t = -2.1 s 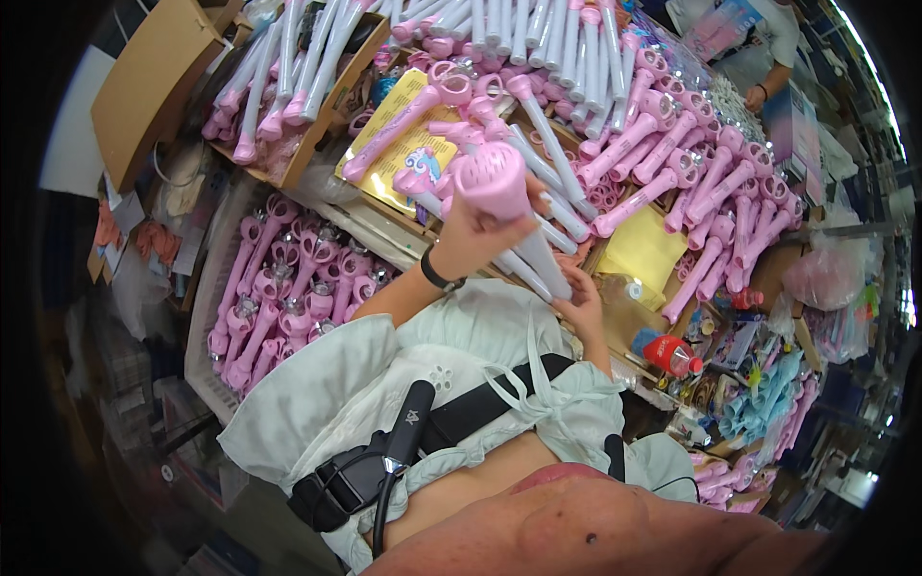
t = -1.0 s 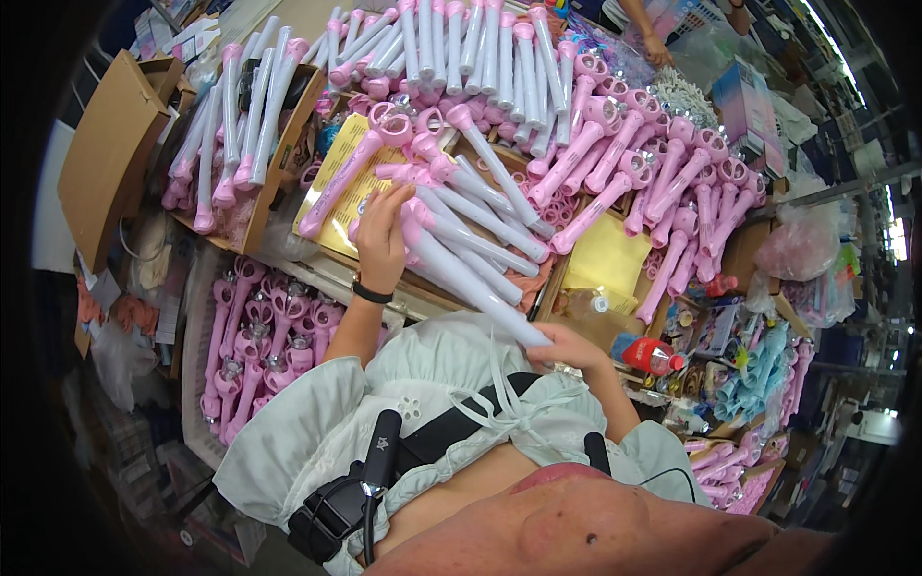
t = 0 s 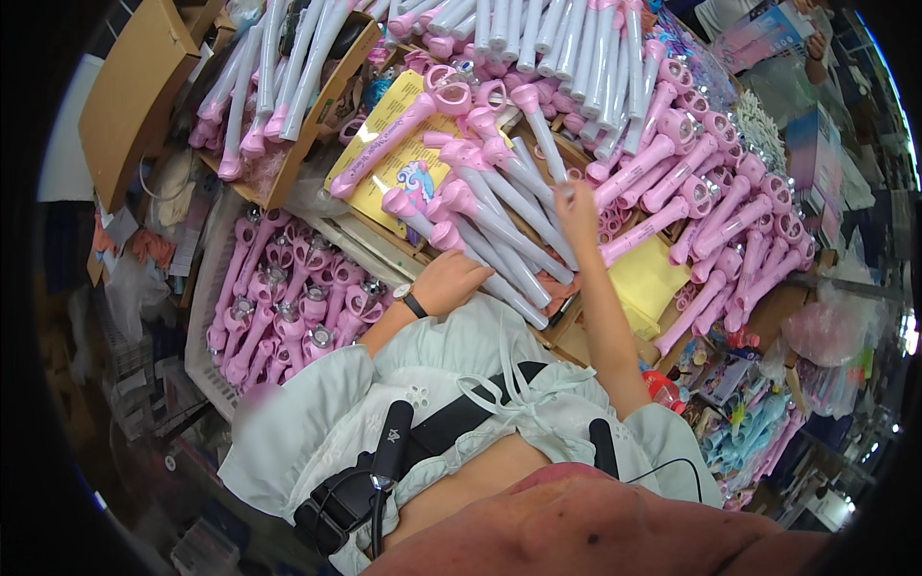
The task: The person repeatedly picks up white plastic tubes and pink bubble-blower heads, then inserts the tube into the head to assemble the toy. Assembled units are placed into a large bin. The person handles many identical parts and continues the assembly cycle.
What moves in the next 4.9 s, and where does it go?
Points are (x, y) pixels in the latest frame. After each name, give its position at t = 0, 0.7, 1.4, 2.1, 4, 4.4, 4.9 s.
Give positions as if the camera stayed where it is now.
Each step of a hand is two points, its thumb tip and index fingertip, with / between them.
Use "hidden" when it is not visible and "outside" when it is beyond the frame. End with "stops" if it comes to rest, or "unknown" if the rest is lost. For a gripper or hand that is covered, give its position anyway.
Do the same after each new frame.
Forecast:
white tube wand with pink head: (536, 187) (481, 246) (476, 258) (492, 272) hidden hidden hidden
white tube wand with pink head: (546, 141) (546, 141) (546, 141) (546, 141) (539, 148) (529, 282) (520, 289)
left hand: (476, 285)/(490, 273) (468, 256)/(475, 223) (414, 257)/(423, 217) (450, 268)/(435, 215) (470, 266)/(475, 246) (502, 264)/(508, 216) (452, 269)/(462, 221)
right hand: (556, 194)/(565, 185) (526, 296)/(540, 270) (586, 310)/(595, 280) (569, 298)/(551, 325) (544, 211)/(560, 186) (542, 343)/(563, 312) (596, 349)/(620, 321)

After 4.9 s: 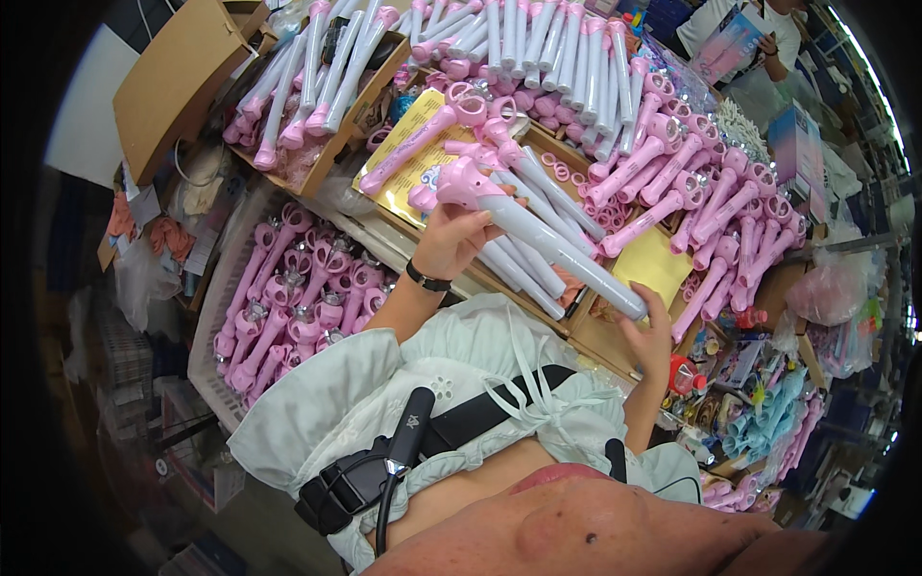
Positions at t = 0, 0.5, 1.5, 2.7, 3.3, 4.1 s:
white tube wand with pink head: (545, 240) (568, 232) (518, 251) (570, 40) stops
white tube wand with pink head: (550, 190) (550, 190) (550, 190) (550, 190) (542, 180) (511, 234)
left hand: (487, 217)/(494, 179) (459, 197)/(482, 173) (382, 164)/(395, 203) (501, 259)/(503, 258) (503, 271)/(506, 266) (451, 219)/(442, 168)
right hand: (615, 314)/(635, 284) (639, 294)/(660, 262) (596, 295)/(577, 318) (545, 233)/(559, 219) (560, 210)/(565, 188) (592, 286)/(599, 249)

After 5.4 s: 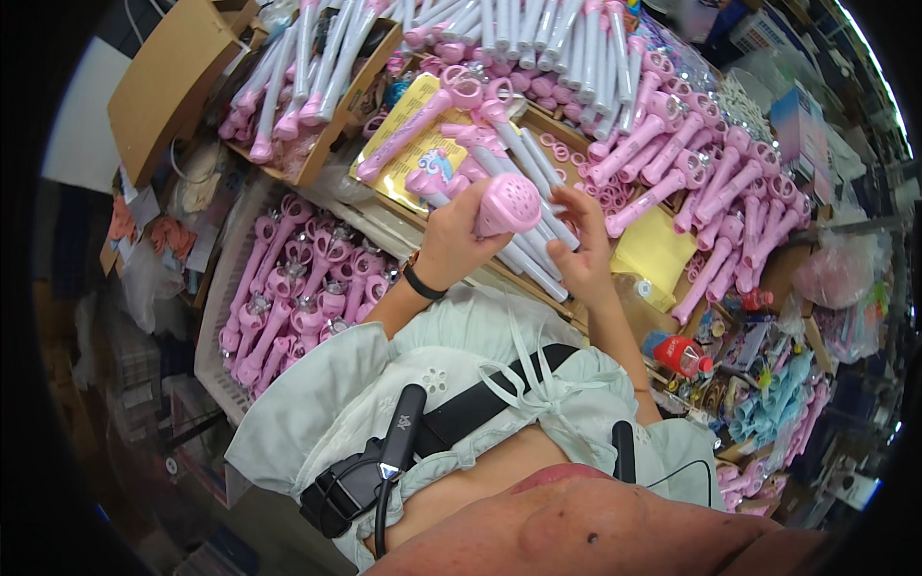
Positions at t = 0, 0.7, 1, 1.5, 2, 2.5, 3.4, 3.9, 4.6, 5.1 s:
white tube wand with pink head: (504, 209) (449, 180) (504, 71) (531, 4) (533, 12) (533, 12) hidden hidden hidden hidden
white tube wand with pink head: (521, 156) (521, 156) (521, 156) (521, 156) (523, 160) (525, 149) (509, 217) (529, 208) (508, 208) (472, 198)
left hand: (510, 230)/(498, 185) (434, 143)/(433, 127) (434, 162)/(441, 156) (441, 234)/(441, 229) (477, 238)/(476, 228) (494, 230)/(493, 219) (469, 196)/(475, 159) (434, 186)/(450, 160) (443, 196)/(450, 162) (492, 223)/(471, 179)
right hand: (549, 233)/(559, 197) (483, 254)/(490, 212) (526, 157)/(529, 151) (518, 26)/(543, 31) (544, 209)/(558, 194) (548, 206)/(558, 193) (611, 276)/(579, 269) (635, 280)/(638, 237) (640, 240)/(608, 264) (565, 252)/(560, 262)

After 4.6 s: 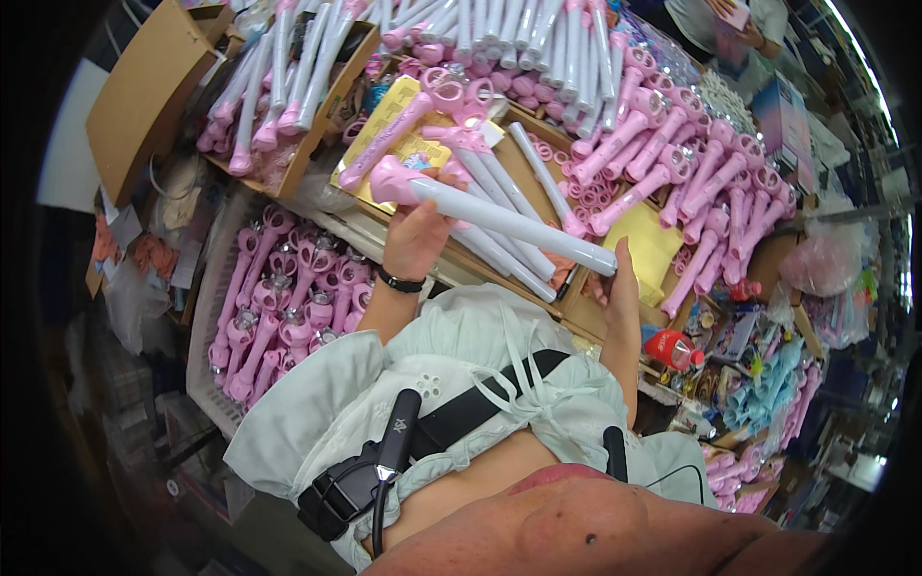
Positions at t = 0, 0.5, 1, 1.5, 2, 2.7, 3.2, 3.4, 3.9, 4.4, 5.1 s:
white tube wand with pink head: (497, 217) (462, 213) (502, 267) (439, 166) outside (529, 19) (529, 19) (529, 19) hidden hidden hidden
white tube wand with pink head: hidden hidden (491, 197) (491, 197) (491, 197) (488, 204) (506, 243) (496, 237) (513, 222) (531, 226) (500, 244)
left hand: (429, 205)/(435, 169) (479, 231)/(457, 187) (505, 293)/(516, 249) (419, 160)/(420, 141) (467, 245)/(467, 235) (490, 251)/(486, 232) (473, 209)/(474, 181) (465, 199)/(464, 174) (457, 218)/(448, 161) (417, 216)/(427, 170) (507, 252)/(509, 207)
right hand: (628, 239)/(597, 264) (553, 253)/(548, 263) (512, 250)/(492, 243) (493, 263)/(494, 240) (527, 27)/(558, 23) (503, 237)/(517, 217) (541, 279)/(523, 268) (555, 315)/(548, 274) (653, 253)/(613, 245) (670, 250)/(623, 240) (556, 251)/(549, 242)

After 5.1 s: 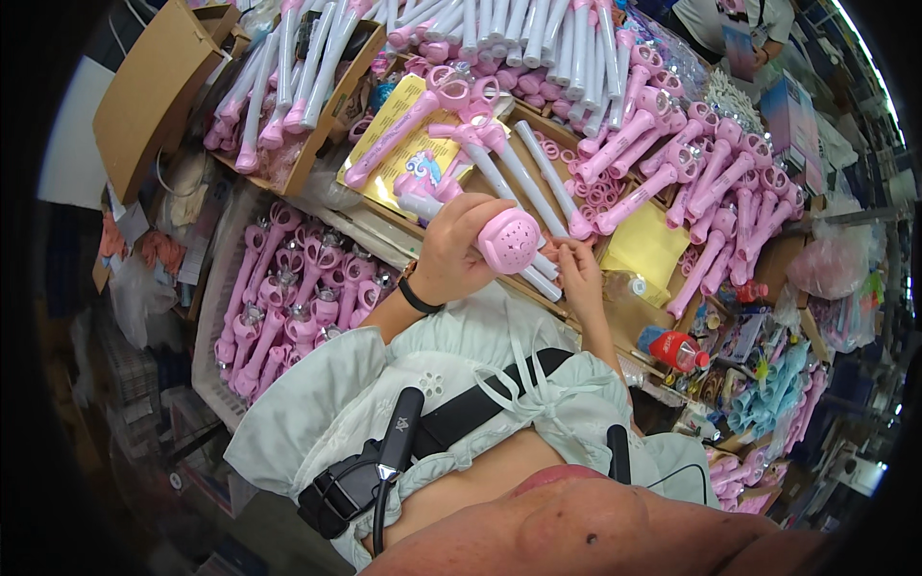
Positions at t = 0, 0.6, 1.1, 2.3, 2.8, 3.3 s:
white tube wand with pink head: (501, 242) (469, 211) (512, 26) hidden hidden hidden
white tube wand with pink head: (509, 261) (509, 261) (509, 261) (493, 248) (472, 190) (463, 234)
left hand: (510, 250)/(511, 205) (482, 227)/(476, 185) (435, 178)/(443, 175) (453, 231)/(446, 231) (482, 191)/(480, 165) (492, 225)/(494, 210)
right hand: (561, 250)/(554, 241) (511, 238)/(498, 220) (523, 104)/(533, 82) (516, 274)/(522, 251) (503, 262)/(512, 235) (563, 276)/(569, 278)

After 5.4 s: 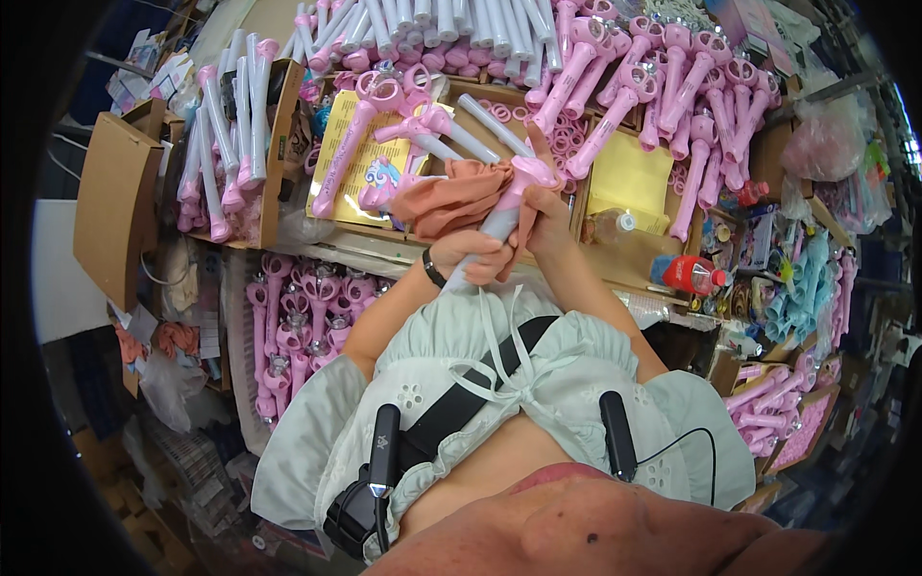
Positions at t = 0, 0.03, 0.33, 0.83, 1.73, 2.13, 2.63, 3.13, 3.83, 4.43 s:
white tube wand with pink head: (494, 228) (494, 227) (502, 209) (502, 248) (449, 177) (462, 183) (463, 194) (464, 194) (479, 73) outside
orange cloth: (458, 200) (454, 201) (459, 192) (534, 237) stops
left hand: (505, 243)/(514, 242) (503, 240)/(512, 245) (508, 231)/(496, 209) (499, 260)/(505, 224) (410, 178)/(412, 154) (412, 185)/(411, 164) (409, 212)/(389, 173) (438, 213)/(420, 157) (350, 185)/(351, 161) (392, 218)/(398, 211)
right hand: (528, 184)/(527, 133) (530, 187)/(528, 132) (510, 173)/(542, 147) (515, 191)/(497, 190) (574, 186)/(579, 155) (591, 184)/(588, 149) (582, 195)/(593, 166) (580, 203)/(577, 174) (516, 157)/(527, 147) (470, 17)/(496, 1)

